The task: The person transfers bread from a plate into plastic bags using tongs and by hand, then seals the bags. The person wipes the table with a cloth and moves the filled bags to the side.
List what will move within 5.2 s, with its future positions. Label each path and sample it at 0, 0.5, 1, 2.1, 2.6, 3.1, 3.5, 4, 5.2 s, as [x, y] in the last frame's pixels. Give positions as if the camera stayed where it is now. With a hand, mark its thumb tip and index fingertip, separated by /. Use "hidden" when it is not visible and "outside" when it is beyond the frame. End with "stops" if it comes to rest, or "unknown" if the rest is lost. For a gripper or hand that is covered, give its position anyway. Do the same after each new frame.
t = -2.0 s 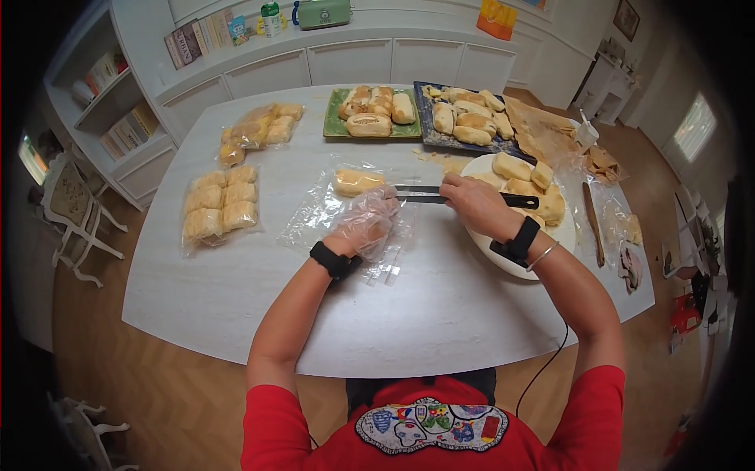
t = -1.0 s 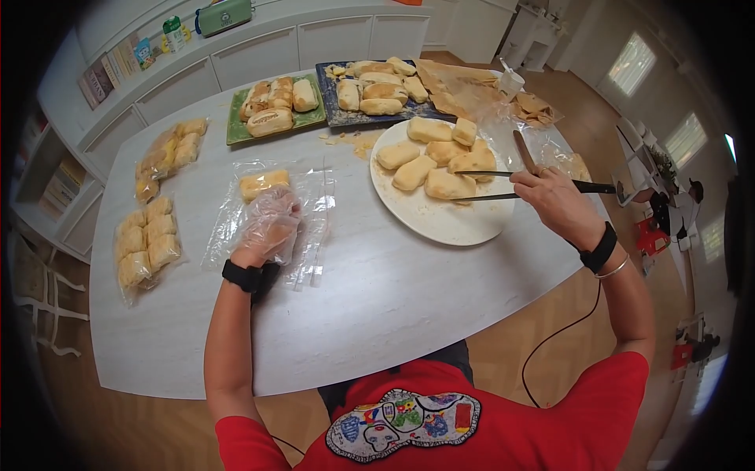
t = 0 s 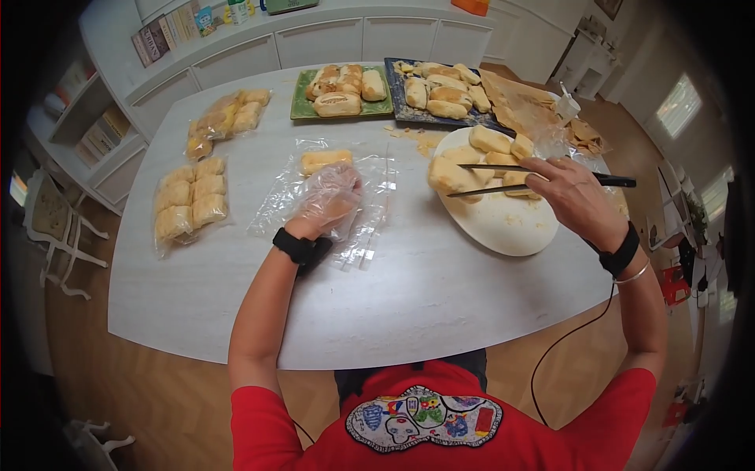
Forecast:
black tongs: [543, 181] [449, 145] [428, 167] [449, 181] [417, 168] [433, 161] [451, 192] [420, 194] [387, 195]
oblong yellow bread roll: [327, 161] [327, 161] [308, 164] [317, 174] [311, 174] [311, 164] stops
plump yellow bread roll: [455, 179] [382, 177] [344, 194] [325, 208] [325, 208] [325, 208] [325, 208] [310, 202] [310, 185]
left hand: [356, 200]/[356, 187] [354, 187]/[358, 179] [349, 181]/[346, 180] [302, 174]/[299, 155] [303, 181]/[304, 157] [308, 173]/[304, 158] [312, 179]/[308, 164] [307, 180]/[307, 170] [274, 201]/[270, 200]
right hand: [549, 190]/[542, 188] [427, 161]/[433, 165] [419, 180]/[415, 178] [448, 194]/[444, 187] [417, 178]/[410, 176] [430, 166]/[429, 164] [458, 202]/[455, 194] [424, 206]/[420, 199] [393, 204]/[390, 197]

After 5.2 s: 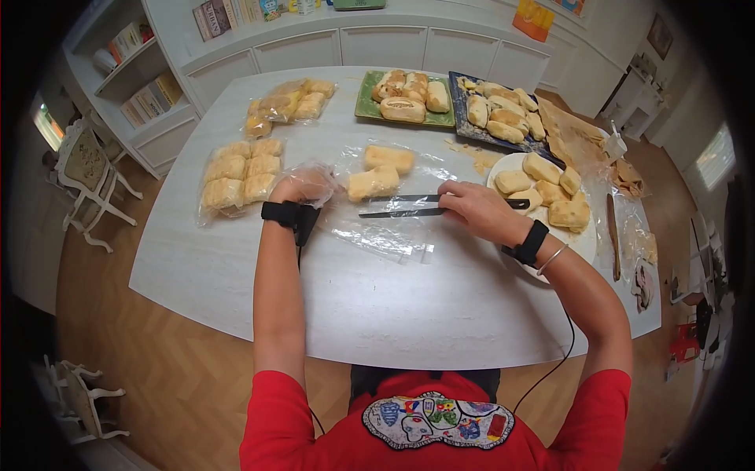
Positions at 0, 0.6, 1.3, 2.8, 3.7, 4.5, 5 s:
black tongs: [445, 205] [455, 184] [467, 217] [492, 185] [607, 213] [586, 183] [596, 226]
plump yellow bread roll: [373, 183] [374, 184] [383, 187] [390, 170] stops
pale oblong bread roll: hidden hidden hidden [519, 206] [519, 206] [526, 204] [532, 220]
clear plastic bag: [381, 192] [383, 192] [388, 196] [391, 186] [400, 184] stops
left hand: [331, 191]/[327, 190] [337, 189]/[335, 185] [340, 186]/[337, 184] [378, 181]/[381, 174] [386, 187]/[395, 164] [383, 184]/[394, 166] [382, 173]/[392, 158]
right hand: [449, 215]/[448, 207] [467, 194]/[466, 187] [474, 226]/[474, 218] [497, 190]/[503, 189] [607, 220]/[610, 217] [582, 201]/[584, 201] [596, 232]/[600, 232]

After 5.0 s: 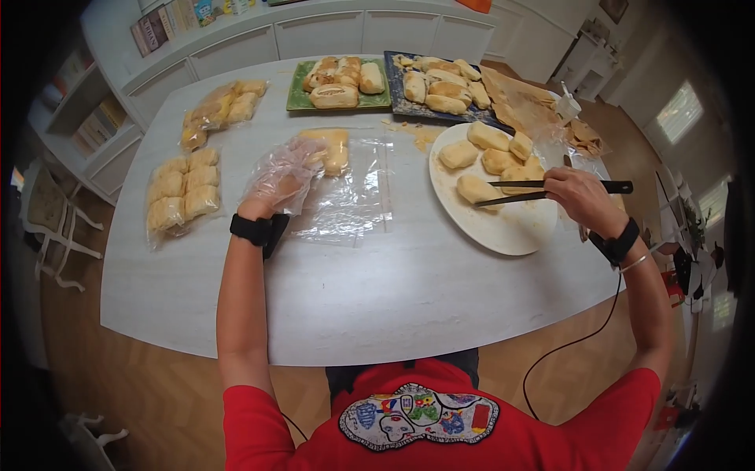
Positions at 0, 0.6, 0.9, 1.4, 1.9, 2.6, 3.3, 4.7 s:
black tongs: [552, 190] [484, 131] [450, 139] [402, 162] [450, 166] [432, 177] [586, 210] [574, 220]
oblong yellow bread roll: [323, 139] [323, 139] [323, 139] [323, 139] [323, 139] [327, 140] [340, 138] [342, 152]
pale oblong bread roll: [480, 192] [406, 160] [372, 180] [331, 188] [328, 188] [316, 187] [309, 184] [293, 187]
clear plastic bag: [334, 177] [328, 177] [325, 178] [319, 174] [324, 173] [321, 173] [335, 173] [317, 185]
left hand: [313, 166]/[322, 149] [303, 156]/[307, 143] [310, 169]/[308, 159] [324, 178]/[308, 160] [320, 173]/[305, 158] [311, 182]/[311, 157] [350, 216]/[355, 178] [320, 228]/[338, 209]
right hand: [553, 197]/[557, 196] [467, 145]/[474, 149] [435, 155]/[441, 158] [401, 170]/[404, 165] [451, 174]/[451, 168] [435, 184]/[435, 178] [589, 220]/[590, 216] [492, 155]/[466, 137]

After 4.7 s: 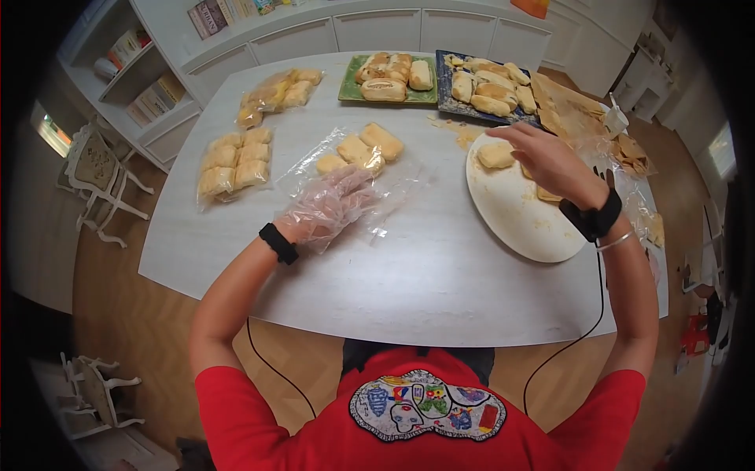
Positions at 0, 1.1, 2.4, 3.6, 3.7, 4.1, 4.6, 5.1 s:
oblong yellow bread roll: [381, 140] [378, 164] [386, 163] [254, 105] [270, 107] [297, 124] stops
plump yellow bread roll: [360, 154] [352, 167] hidden [259, 128] [272, 129] [297, 140] stops
pale oblong bread roll: [335, 168] [324, 174] [329, 159] [262, 153] [272, 153] [298, 162] stops
clear plastic bag: [356, 168] [350, 176] [358, 167] [256, 129] [269, 130] [296, 145] stops
clear plastic bag: [308, 193] [308, 193] [308, 193] [350, 206] [359, 209] [369, 204] [388, 197] [384, 201]
left hand: [355, 208]/[374, 193] [301, 212]/[317, 198] [361, 180]/[372, 157] [251, 121]/[255, 124] [262, 122]/[265, 125] [290, 134]/[292, 134] [367, 189]/[370, 168] [385, 227]/[381, 194]
right hand: [520, 154]/[495, 134] [409, 179]/[404, 180] [411, 167]/[407, 174] [403, 227]/[390, 229] [415, 231]/[397, 232] [415, 234]/[396, 231] [415, 220]/[396, 216] [512, 179]/[515, 189]

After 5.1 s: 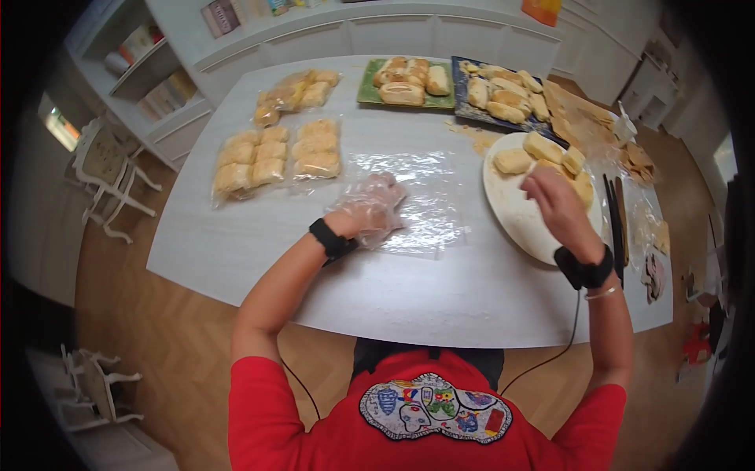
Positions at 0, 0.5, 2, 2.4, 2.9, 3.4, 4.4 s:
black tongs: [616, 226] [616, 226] [613, 178] [604, 157] [571, 137] [584, 181] [581, 184]
left hand: [405, 228]/[401, 195] [333, 172]/[333, 159] [417, 190]/[417, 191] [418, 188]/[417, 191] [417, 188]/[417, 192] [433, 213]/[419, 195] [430, 214]/[423, 198]
right hand: [531, 184]/[533, 193] [586, 204]/[584, 214] [621, 186]/[610, 172] [606, 166]/[601, 162] [566, 148]/[564, 148] [591, 185]/[581, 182] [590, 191]/[585, 185]

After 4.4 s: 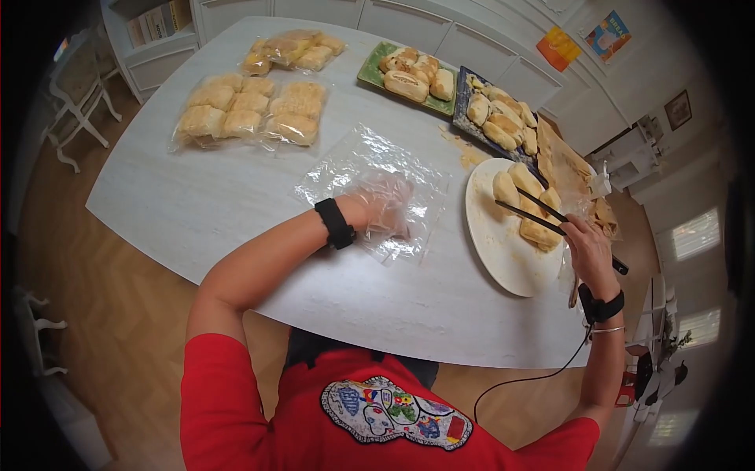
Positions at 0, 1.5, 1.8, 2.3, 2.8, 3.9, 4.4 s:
black tongs: [562, 227] [580, 237] [575, 232] [566, 230] [515, 193] [485, 226] [466, 230]
short pale bread roll: [506, 192] [518, 200] [510, 194] [495, 199] [436, 191] [380, 161] [381, 159]
left hand: [409, 216]/[404, 198] [412, 207]/[412, 203] [413, 199]/[405, 187] [404, 193]/[398, 188] [413, 188]/[405, 185] [388, 202]/[397, 192] [336, 221]/[344, 191]
right hand: [570, 237]/[567, 230] [587, 251]/[583, 243] [580, 242]/[577, 236] [575, 241]/[570, 236] [496, 203]/[498, 208] [486, 238]/[479, 231] [477, 242]/[468, 236]

